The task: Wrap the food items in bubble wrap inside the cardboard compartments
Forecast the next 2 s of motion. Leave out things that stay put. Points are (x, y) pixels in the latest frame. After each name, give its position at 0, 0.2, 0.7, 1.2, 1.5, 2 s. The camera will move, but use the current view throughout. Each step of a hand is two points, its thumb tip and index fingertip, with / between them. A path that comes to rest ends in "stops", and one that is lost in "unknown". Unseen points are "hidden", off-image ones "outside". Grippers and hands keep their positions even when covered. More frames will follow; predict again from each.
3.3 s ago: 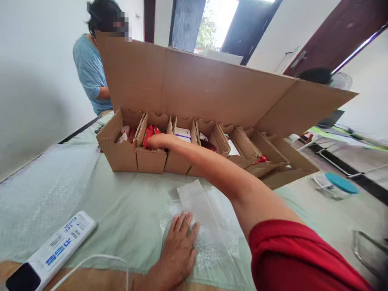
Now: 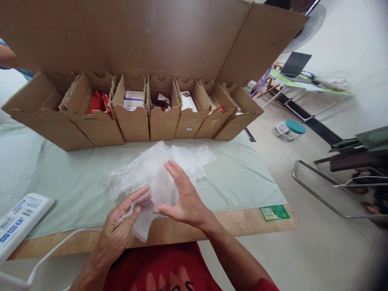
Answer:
bunch of bubble wrap sheets: (167, 166) (167, 166) (167, 166) (125, 179) outside (8, 144)
small bubble wrap piece: (149, 198) (153, 182) (169, 169) hidden hidden hidden
left hand: (140, 202)/(141, 187) (132, 191)/(133, 177) (146, 173)/(124, 150) (130, 175)/(120, 158) outside (20, 139)/outside
right hand: (156, 203)/(162, 171) (173, 184)/(170, 182) (195, 158)/(202, 151) (128, 168)/(122, 162) (81, 158)/(79, 149) (121, 180)/(118, 180)

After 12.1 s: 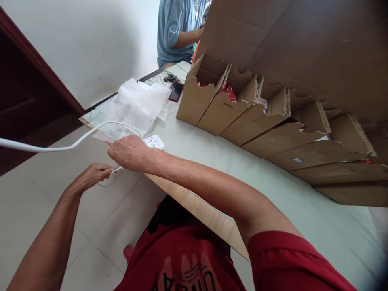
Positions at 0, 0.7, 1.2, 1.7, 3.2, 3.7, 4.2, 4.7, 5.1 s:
cardboard bin holding Super Meal box: (361, 179) (361, 179) (361, 179) outside (323, 202) (282, 167) (296, 169) (290, 165) (294, 166)
white Super Meal box: hidden hidden hidden outside (329, 205) (288, 163) (310, 165) (298, 157) (308, 154)
white charging cable: (100, 127) (107, 151) (113, 175) stops

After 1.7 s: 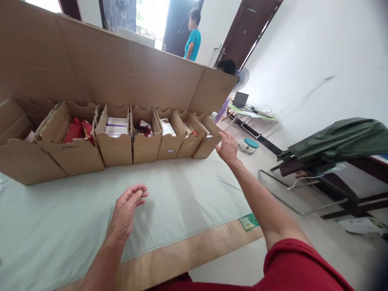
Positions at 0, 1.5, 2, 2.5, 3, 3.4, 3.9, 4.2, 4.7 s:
cardboard bin holding Super Meal box: (209, 139) (179, 173) (155, 163) (160, 160) (154, 161) stops
white Super Meal box: (209, 134) (183, 173) (157, 158) (157, 156) (148, 155) (149, 151) stops
left hand: (145, 188)/(145, 187) (168, 192)/(152, 175) (146, 181)/(134, 171) (144, 180)/(135, 173) (142, 180)/(133, 171) (139, 180)/(131, 175) (140, 181)/(133, 173) (127, 187)/(119, 172) unknown
right hand: (213, 143)/(215, 135) (206, 179)/(195, 177) (199, 157)/(190, 157) (168, 161)/(153, 152) (158, 159)/(146, 148) (190, 166)/(186, 156) (178, 174)/(175, 168) (178, 183)/(175, 180) outside

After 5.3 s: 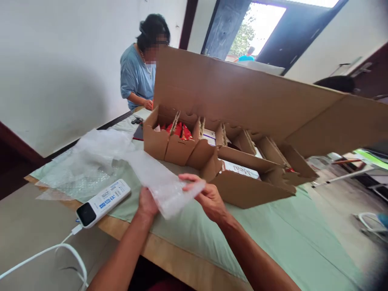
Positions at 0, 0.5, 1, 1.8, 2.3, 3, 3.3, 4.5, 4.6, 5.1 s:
rectangular bubble wrap sheet: (162, 183) (244, 253) (241, 247) (220, 237) (227, 245) (225, 248) (229, 241) (218, 245) (222, 250) (234, 252)
left hand: (158, 171)/(165, 173) (203, 213)/(200, 213) (210, 220)/(206, 227) (218, 234)/(201, 245) (219, 246)/(209, 253) outside (210, 226)/(206, 217) (190, 224)/(187, 204) (190, 222)/(186, 202) (209, 213)/(203, 189)
right hand: (187, 189)/(179, 192) (280, 257)/(266, 255) (281, 244)/(271, 249) (234, 248)/(229, 252) (231, 247)/(233, 247) (233, 211)/(229, 204) (234, 250)/(222, 240) (249, 253)/(249, 233) (268, 258)/(268, 240) (269, 231)/(265, 216)

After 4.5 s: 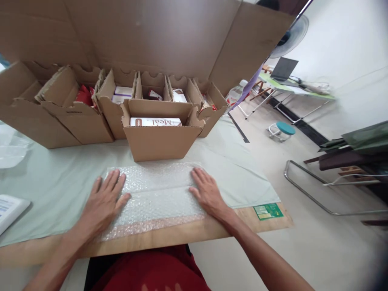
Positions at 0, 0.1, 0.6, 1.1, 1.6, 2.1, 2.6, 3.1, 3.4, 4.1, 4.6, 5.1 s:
rectangular bubble wrap sheet: (156, 198) (158, 200) (161, 198) (161, 198) (160, 198) (155, 197) (152, 203) (162, 196) (162, 192) (162, 191) (144, 211) (114, 210)
left hand: (128, 194)/(126, 177) (125, 193)/(122, 175) (138, 176)/(129, 155) (140, 168)/(125, 146) (127, 192)/(121, 176) (132, 223)/(135, 199) (134, 236)/(140, 209) (104, 207)/(105, 205) (115, 193)/(112, 195) (115, 192)/(107, 184) (98, 169)/(96, 169) (112, 155)/(114, 146)
right hand: (188, 188)/(188, 174) (201, 185)/(202, 171) (195, 166)/(194, 155) (182, 159)/(185, 143) (202, 186)/(203, 175) (211, 206)/(202, 196) (209, 218)/(201, 216) (216, 200)/(213, 194) (210, 190)/(209, 183) (206, 188)/(207, 185) (182, 240)/(186, 242) (113, 270)/(123, 268)

